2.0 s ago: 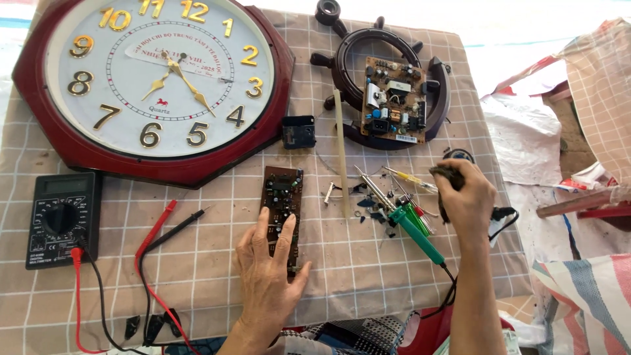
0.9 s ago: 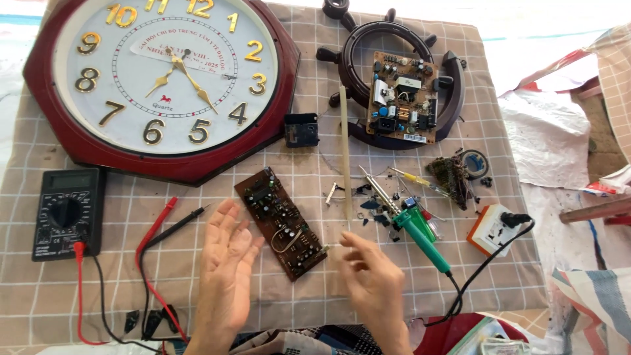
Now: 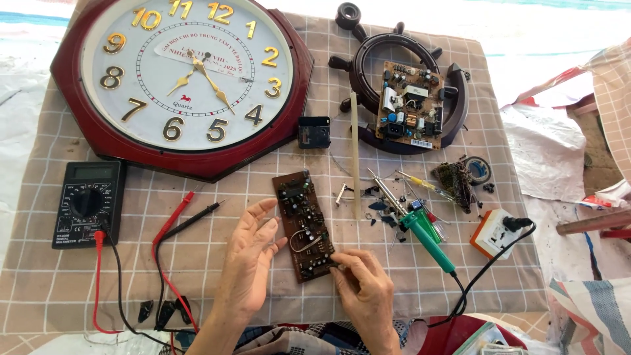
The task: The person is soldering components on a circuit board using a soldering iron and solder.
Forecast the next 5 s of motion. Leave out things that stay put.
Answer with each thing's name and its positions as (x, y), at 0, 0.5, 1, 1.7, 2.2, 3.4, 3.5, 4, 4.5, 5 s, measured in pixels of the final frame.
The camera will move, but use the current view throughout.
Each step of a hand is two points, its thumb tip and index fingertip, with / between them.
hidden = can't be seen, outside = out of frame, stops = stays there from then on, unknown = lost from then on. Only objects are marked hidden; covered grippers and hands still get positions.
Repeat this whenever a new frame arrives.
long pale hot glue stick: (356, 156) (356, 156) (356, 156) (356, 156) (355, 157) (207, 225) (206, 225) (200, 231) (190, 234) (193, 234)
left hand: (276, 223)/(274, 202) (275, 219)/(276, 200) (271, 213)/(273, 198) (281, 206)/(281, 193) (279, 212)/(281, 197) (273, 230)/(275, 226) (271, 228)/(273, 228) (269, 233)/(270, 235) (261, 233)/(263, 235) (262, 233)/(266, 231)
right hand: (333, 269)/(332, 256) (331, 267)/(331, 255) (334, 266)/(332, 254) (332, 268)/(330, 253) (348, 214)/(360, 216) (434, 231)/(387, 223) (431, 231)/(387, 223) (427, 233)/(390, 222) (429, 234)/(399, 216) (413, 236)/(396, 229)

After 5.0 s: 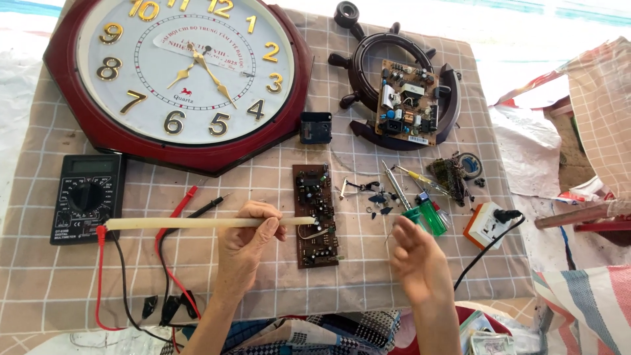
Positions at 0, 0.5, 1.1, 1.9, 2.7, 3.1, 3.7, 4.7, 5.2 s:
long pale hot glue stick: (211, 223) (228, 216) (318, 230) (246, 219) (253, 219) (254, 221) stops
green soldering iron: (411, 213) (414, 220) (400, 247) (437, 235) (415, 236) (412, 239) stops
left hand: (276, 222)/(280, 220) (281, 220)/(292, 223) (350, 233)/(369, 223) (297, 225)/(302, 219) (304, 225)/(308, 220) (306, 227)/(309, 222) stops
right hand: (414, 225)/(399, 219) (420, 244)/(430, 229) (427, 285)/(443, 273) (441, 232)/(432, 222) (413, 230)/(407, 228) (407, 235)/(405, 231) stops

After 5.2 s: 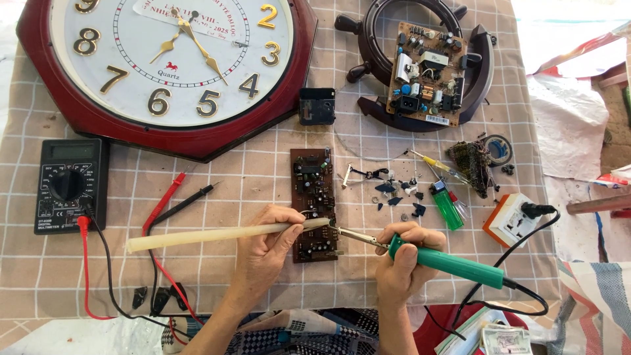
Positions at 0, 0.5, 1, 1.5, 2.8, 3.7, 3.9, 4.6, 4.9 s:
long pale hot glue stick: (229, 233) (228, 240) (231, 243) (228, 244) (231, 249) (234, 251) stops
right hand: (412, 244)/(408, 237) (417, 247)/(413, 238) (413, 249)/(409, 237) (413, 251)/(410, 239) (407, 258)/(407, 245) stops

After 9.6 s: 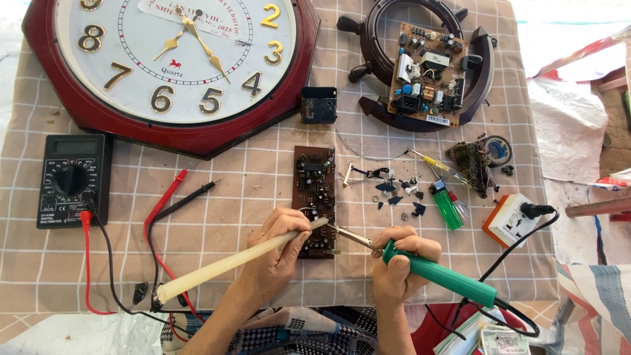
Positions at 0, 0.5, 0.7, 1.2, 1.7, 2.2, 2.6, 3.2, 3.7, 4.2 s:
long pale hot glue stick: (243, 257) (244, 259) (243, 258) (245, 259) (245, 260) (245, 262) (246, 263) (236, 262) (202, 233) (209, 230)
green soldering iron: (408, 261) (410, 262) (411, 261) (406, 266) (409, 262) (407, 264) (404, 266) (406, 261) (404, 245) (402, 244)
left hand: (306, 231)/(309, 231) (305, 232)/(308, 232) (305, 231)/(308, 231) (306, 231)/(309, 232) (306, 231)/(309, 233) (306, 232)/(310, 232) (307, 231)/(310, 235) (304, 231)/(307, 229) (279, 216)/(282, 212) (283, 215)/(288, 211)
right hand: (403, 257)/(402, 247) (407, 259)/(405, 247) (408, 258)/(407, 247) (399, 263)/(402, 252) (404, 260)/(405, 250) (401, 263)/(403, 251) (396, 265)/(399, 252) (400, 260)/(402, 249) (407, 249)/(404, 232) (406, 246)/(402, 230)

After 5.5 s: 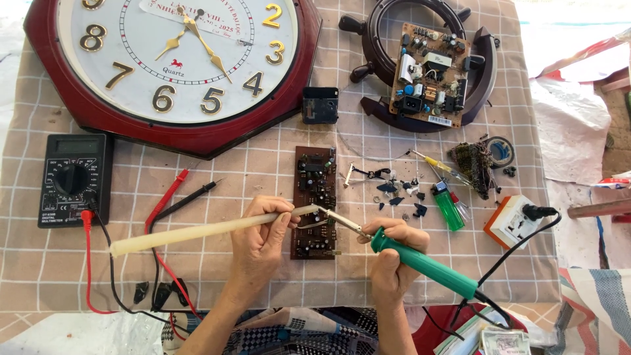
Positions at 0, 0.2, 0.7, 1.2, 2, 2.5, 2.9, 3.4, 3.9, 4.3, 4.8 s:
long pale hot glue stick: (215, 229) (218, 217) (229, 202) (231, 202) (234, 201) (235, 201) (236, 202) (223, 181) (230, 193) (279, 203) (343, 226)
left hand: (287, 214)/(292, 212) (289, 211)/(295, 211) (295, 203)/(298, 207) (294, 202)/(298, 208) (296, 204)/(298, 208) (297, 204)/(299, 208) (296, 204)/(300, 208) (293, 197)/(294, 199) (299, 202)/(301, 198) (311, 208)/(315, 206) (315, 217)/(331, 215)

